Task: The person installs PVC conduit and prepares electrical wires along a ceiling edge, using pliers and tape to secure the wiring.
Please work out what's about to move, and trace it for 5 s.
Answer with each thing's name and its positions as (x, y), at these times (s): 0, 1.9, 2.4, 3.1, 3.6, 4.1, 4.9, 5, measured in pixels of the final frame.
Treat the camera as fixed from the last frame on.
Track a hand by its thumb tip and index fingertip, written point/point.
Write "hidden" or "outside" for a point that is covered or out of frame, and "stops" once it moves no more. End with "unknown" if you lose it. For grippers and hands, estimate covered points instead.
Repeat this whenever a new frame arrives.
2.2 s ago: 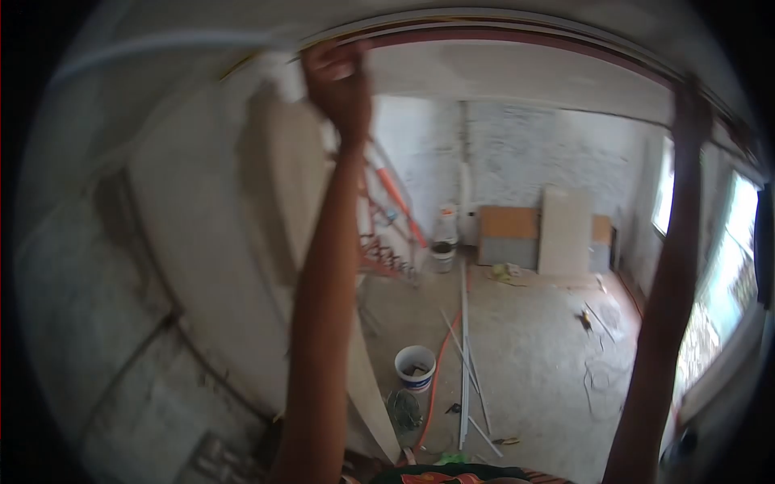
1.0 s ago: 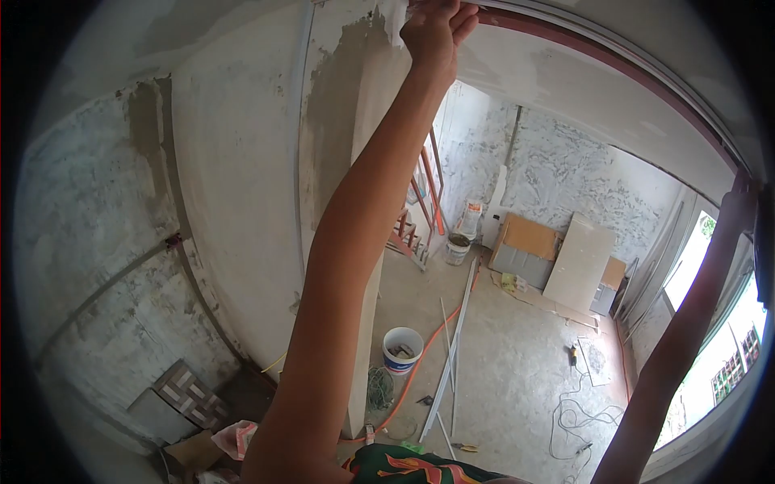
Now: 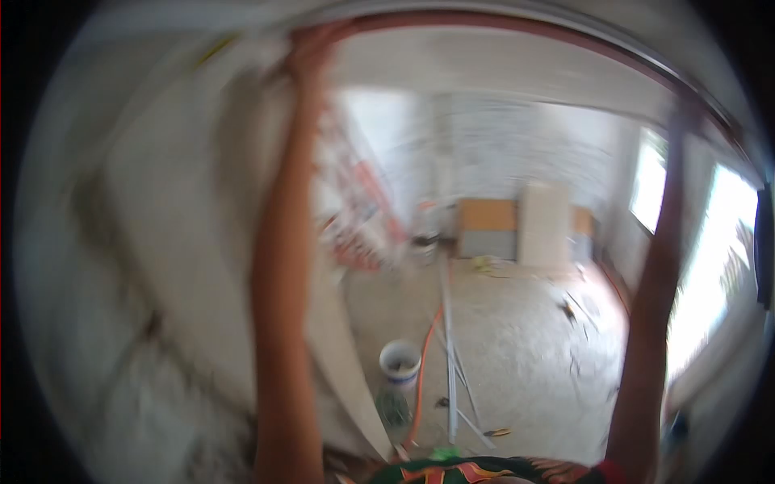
long white PVC conduit cover strip: (521, 12) (566, 25) (514, 3) (521, 2) (522, 3) (527, 3) (595, 215) (582, 243)
left hand: (311, 38)/(307, 33) (318, 41)/(314, 37) (302, 17)/(302, 17) (317, 15)/(318, 15) (317, 19)/(320, 15) (311, 18)/(319, 16) (331, 75)/(334, 61) (407, 150)/(414, 134)
right hand: (679, 90)/(689, 80) (704, 97)/(713, 106) (692, 75)/(699, 84) (689, 80)/(698, 87) (686, 78)/(695, 81) (687, 80)/(696, 80) (628, 262)/(625, 253) (566, 353)/(562, 344)

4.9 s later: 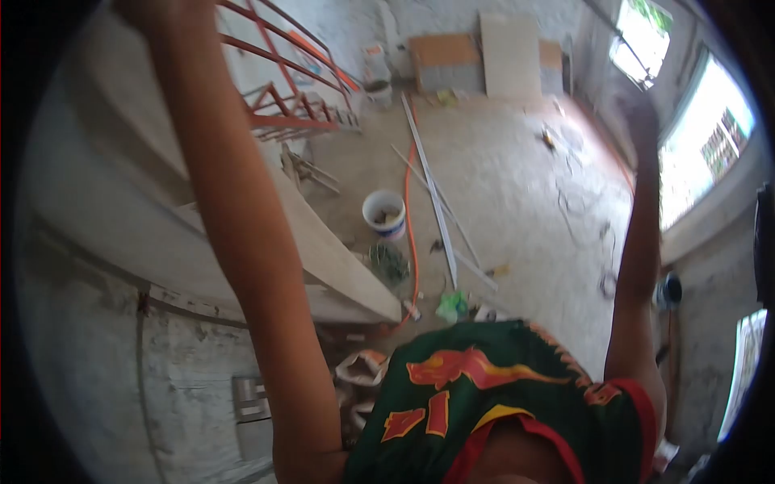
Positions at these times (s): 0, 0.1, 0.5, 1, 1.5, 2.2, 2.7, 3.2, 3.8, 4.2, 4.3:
long white PVC conduit cover strip: (602, 18) (585, 51) (520, 158) (522, 184) (518, 201) (443, 259) (438, 254) (430, 273) stops
pliers with yellow and black handles: hidden hidden hidden hidden (532, 334) (537, 248) (532, 250) (549, 241) (524, 264) stops
right hand: (631, 97)/(625, 86) (563, 193)/(557, 181) (506, 344)/(507, 344) (516, 357)/(518, 358) (543, 344)/(550, 339) (536, 270)/(538, 254) (530, 273)/(535, 260) (537, 265)/(536, 257) (528, 286)/(523, 267) stops

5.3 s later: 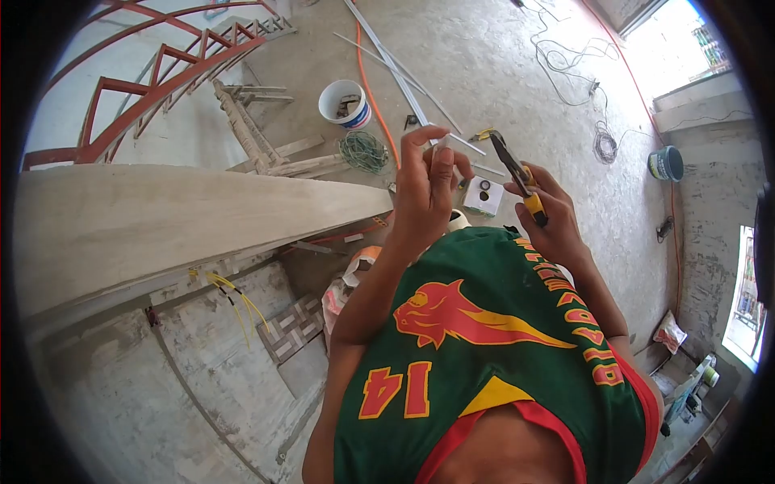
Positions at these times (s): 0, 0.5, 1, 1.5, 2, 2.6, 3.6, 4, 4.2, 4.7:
long white PVC conduit cover strip: (441, 145) (443, 174) (454, 171) (470, 160) (487, 161) (482, 159) (432, 192) (430, 191) (425, 221) (469, 134)
pliers with yellow and black handles: (517, 175) (504, 179) (502, 181) (540, 150) (526, 188) (522, 186) (528, 192) (537, 199) (532, 171) (507, 170)
left hand: (452, 151)/(456, 133) (460, 162)/(449, 148) (468, 162)/(458, 146) (474, 164)/(476, 158) (484, 165)/(487, 165) (480, 163)/(482, 163) (449, 137)/(449, 123) (450, 123)/(449, 111) (460, 120)/(464, 115) (477, 142)/(479, 125)
right hand: (523, 208)/(512, 189) (529, 221)/(514, 187) (527, 222)/(514, 189) (531, 186)/(526, 174) (535, 223)/(517, 199) (531, 218)/(515, 195) (533, 213)/(533, 208) (537, 219)/(536, 216) (535, 198)/(530, 185) (528, 208)/(523, 176)

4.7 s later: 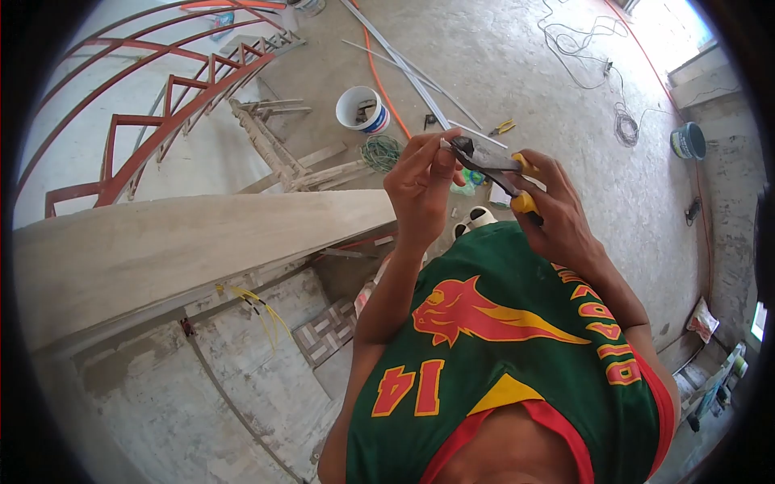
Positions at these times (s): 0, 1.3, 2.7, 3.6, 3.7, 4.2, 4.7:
long white PVC conduit cover strip: (444, 144) (465, 156) (451, 163) (440, 211) (453, 214) (468, 247) (431, 243)
pliers with yellow and black handles: (496, 173) (505, 181) (494, 184) (556, 201) (558, 227) (553, 248) (526, 242)
left hand: (452, 152)/(456, 133) (472, 165)/(473, 141) (455, 173)/(456, 150) (397, 171)/(407, 160) (405, 180)/(414, 168) (514, 225)/(506, 220) (515, 252)/(513, 244)
right hand: (523, 211)/(513, 178) (530, 217)/(523, 193) (513, 216)/(510, 194) (561, 219)/(567, 219) (567, 242)/(572, 242) (553, 261)/(557, 265) (527, 251)/(529, 257)

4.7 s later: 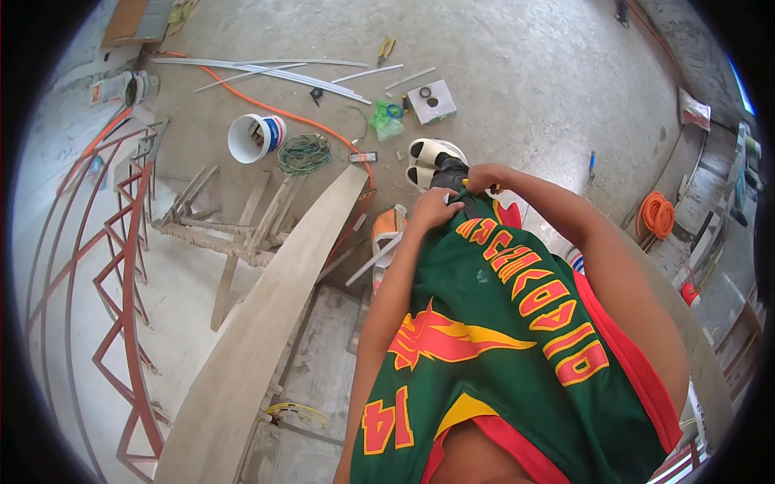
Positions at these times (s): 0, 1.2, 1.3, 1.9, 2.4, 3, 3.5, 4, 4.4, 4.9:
long white PVC conduit cover strip: (375, 258) (335, 243) (313, 220) (130, 335) hidden hidden hidden hidden hidden hidden
left hand: (463, 206)/(456, 195) (294, 230)/(268, 218) (226, 288)/(207, 277) outside/(152, 482) unknown
right hand: (476, 192)/(483, 196) (401, 153)/(421, 156) (370, 157)/(390, 187) (212, 82)/(211, 90) unknown

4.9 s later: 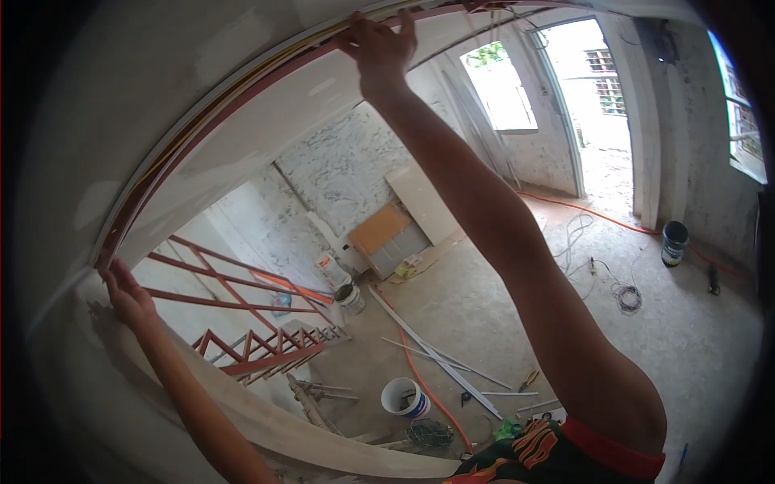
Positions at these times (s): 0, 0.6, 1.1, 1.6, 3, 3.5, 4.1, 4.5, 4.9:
long white PVC conduit cover strip: (230, 103) (213, 106) (196, 117) (183, 127) (166, 129) (160, 132) (158, 125) (153, 144) (177, 133)
left hand: (103, 271)/(108, 261) (113, 251)/(113, 241) (108, 236)/(106, 233) (103, 243)/(106, 234) (90, 266)/(95, 261) (88, 277)/(94, 275) (93, 267)/(92, 263) (95, 259)/(97, 257) (105, 255)/(105, 245)
right hand: (356, 16)/(377, 13) (354, 20)/(360, 18) (345, 20)/(353, 18) (391, 9)/outside (378, 6)/outside (368, 17)/outside outside (346, 19)/(361, 5) (345, 21)/(355, 7)

